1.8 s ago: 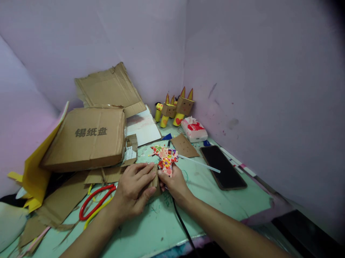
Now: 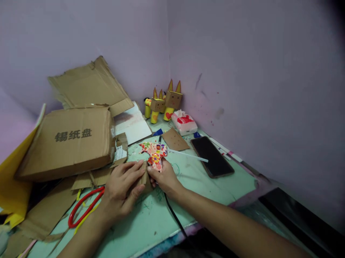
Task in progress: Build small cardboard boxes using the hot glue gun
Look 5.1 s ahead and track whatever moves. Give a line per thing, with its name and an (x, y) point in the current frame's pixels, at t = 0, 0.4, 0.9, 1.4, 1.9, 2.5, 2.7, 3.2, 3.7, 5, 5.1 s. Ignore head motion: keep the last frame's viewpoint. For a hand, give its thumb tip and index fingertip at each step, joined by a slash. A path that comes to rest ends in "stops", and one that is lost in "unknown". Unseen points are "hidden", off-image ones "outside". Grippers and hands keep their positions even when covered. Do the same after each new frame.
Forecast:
floral hot glue gun: (155, 153) (155, 153) (155, 153) (156, 152) (155, 154) (150, 156) (150, 157) (148, 160) (155, 159) (157, 157) (157, 157)
small folded cardboard box: (145, 182) (145, 180) (145, 180) (145, 179) (141, 183) (137, 182) (130, 187) (132, 188) (140, 183) (137, 184) (137, 184)
left hand: (140, 184)/(147, 170) (139, 184)/(148, 172) (136, 184)/(147, 173) (137, 185)/(146, 173) (140, 186)/(146, 172) (141, 197)/(144, 178) (118, 185)/(120, 168) (107, 196)/(117, 174) (127, 197)/(130, 166) (124, 196)/(134, 186) (124, 197)/(133, 184)
right hand: (146, 167)/(150, 164) (146, 168)/(150, 164) (146, 168)/(150, 163) (147, 168)/(151, 164) (145, 168)/(149, 166) (141, 176)/(145, 168) (141, 177)/(147, 168) (139, 178)/(150, 173) (143, 178)/(154, 167) (147, 174)/(153, 168) (147, 174)/(153, 168)

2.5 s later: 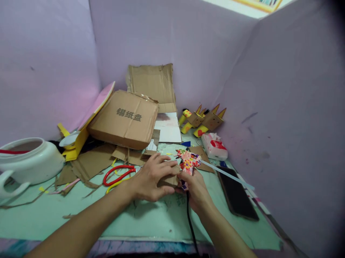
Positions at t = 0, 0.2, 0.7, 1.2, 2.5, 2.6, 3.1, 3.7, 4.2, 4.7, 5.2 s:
floral hot glue gun: (189, 161) (189, 162) (187, 163) (192, 166) (192, 164) (193, 164) (190, 161) (190, 163) (200, 168) (198, 166) (196, 166)
small folded cardboard box: (170, 176) (166, 178) (164, 179) (168, 179) (167, 178) (167, 178) (168, 176) (167, 176) (172, 176) (171, 177) (171, 181)
left hand: (172, 191)/(178, 176) (162, 171)/(165, 158) (143, 174)/(153, 161) (153, 184)/(161, 159) (155, 182)/(168, 179) (154, 183)/(167, 176) (160, 184)/(172, 166) (152, 180)/(156, 146) (156, 181)/(164, 157) (167, 170)/(163, 163) (171, 167)/(164, 166)
right hand: (177, 174)/(178, 168) (177, 174)/(180, 169) (175, 174)/(182, 174) (177, 176)/(183, 171) (179, 174)/(183, 172) (179, 174)/(183, 172) (179, 172)/(180, 167) (179, 174)/(180, 171) (188, 177)/(189, 172) (188, 181)/(187, 172) (186, 181)/(186, 170)

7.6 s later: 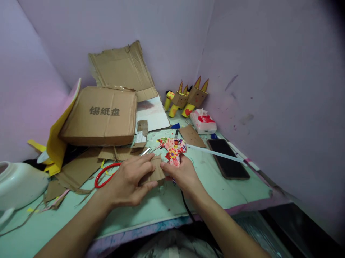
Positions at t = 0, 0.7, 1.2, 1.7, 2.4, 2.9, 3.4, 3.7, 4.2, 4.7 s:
floral hot glue gun: (174, 149) (174, 149) (171, 151) (171, 153) (178, 143) (192, 142) (198, 179) (193, 177) stops
small folded cardboard box: (153, 172) (152, 172) (151, 171) (149, 173) (157, 173) (157, 173) (159, 176) (160, 177) stops
left hand: (154, 183)/(155, 175) (149, 181)/(159, 166) (156, 182)/(159, 169) (149, 183)/(158, 161) (152, 173)/(146, 161) (154, 172)/(144, 173) (157, 176)/(153, 175) (157, 179)/(153, 179) (158, 181)/(154, 180) (160, 181)/(158, 179)
right hand: (161, 163)/(164, 156) (162, 161)/(165, 154) (155, 182)/(159, 157) (158, 177)/(156, 165) (166, 167)/(166, 153) (177, 161)/(181, 149) (194, 197)/(187, 192) (188, 195)/(182, 184) (191, 200)/(187, 190) (189, 200)/(185, 189)

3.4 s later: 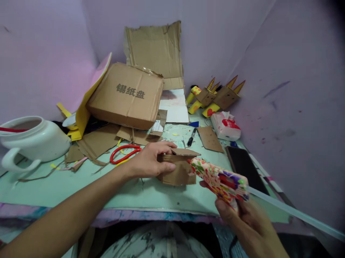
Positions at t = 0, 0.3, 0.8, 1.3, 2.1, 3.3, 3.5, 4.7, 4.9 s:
floral hot glue gun: (221, 182) (217, 178) (220, 178) (218, 179) (229, 179) (234, 176) (234, 175) (226, 183) (224, 185)
small folded cardboard box: (178, 168) (179, 168) (179, 170) (179, 170) (181, 168) (182, 168) (182, 168) (184, 165) (185, 165)
left hand: (176, 167)/(172, 165) (176, 170)/(172, 169) (176, 172)/(172, 170) (178, 173)/(176, 170) (175, 173)/(168, 170) (176, 171)/(167, 168) (176, 171)/(167, 168) (175, 171)/(177, 171) (175, 171)/(177, 173)
right hand: (215, 199)/(204, 191) (208, 194)/(199, 181) (210, 200)/(203, 189) (207, 199)/(201, 188) (219, 194)/(212, 180) unknown

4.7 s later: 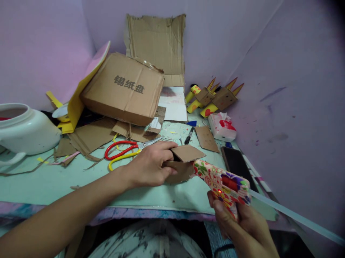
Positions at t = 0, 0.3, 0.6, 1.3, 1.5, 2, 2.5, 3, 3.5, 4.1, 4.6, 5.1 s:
floral hot glue gun: (221, 183) (219, 185) (216, 190) (190, 135) (187, 137) stops
left hand: (172, 169)/(175, 169) (172, 169)/(175, 171) (173, 168)/(177, 169) (165, 162)/(162, 164) (166, 160)/(170, 164) (163, 161)/(169, 159) (158, 160)/(160, 159) (168, 161)/(169, 166) (166, 166)/(171, 168) (164, 166)/(163, 169) (163, 169)/(157, 177) (168, 169)/(163, 176)

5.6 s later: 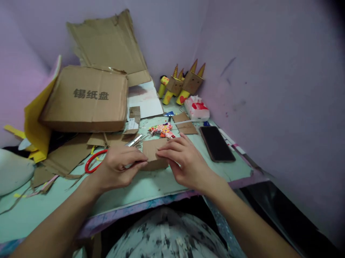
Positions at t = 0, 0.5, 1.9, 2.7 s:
left hand: (147, 162)/(148, 164) (145, 160)/(150, 160) (143, 151)/(152, 154) (139, 154)/(144, 150)
right hand: (168, 158)/(156, 156) (170, 161)/(164, 150) (153, 172)/(160, 160) (174, 167)/(183, 158)

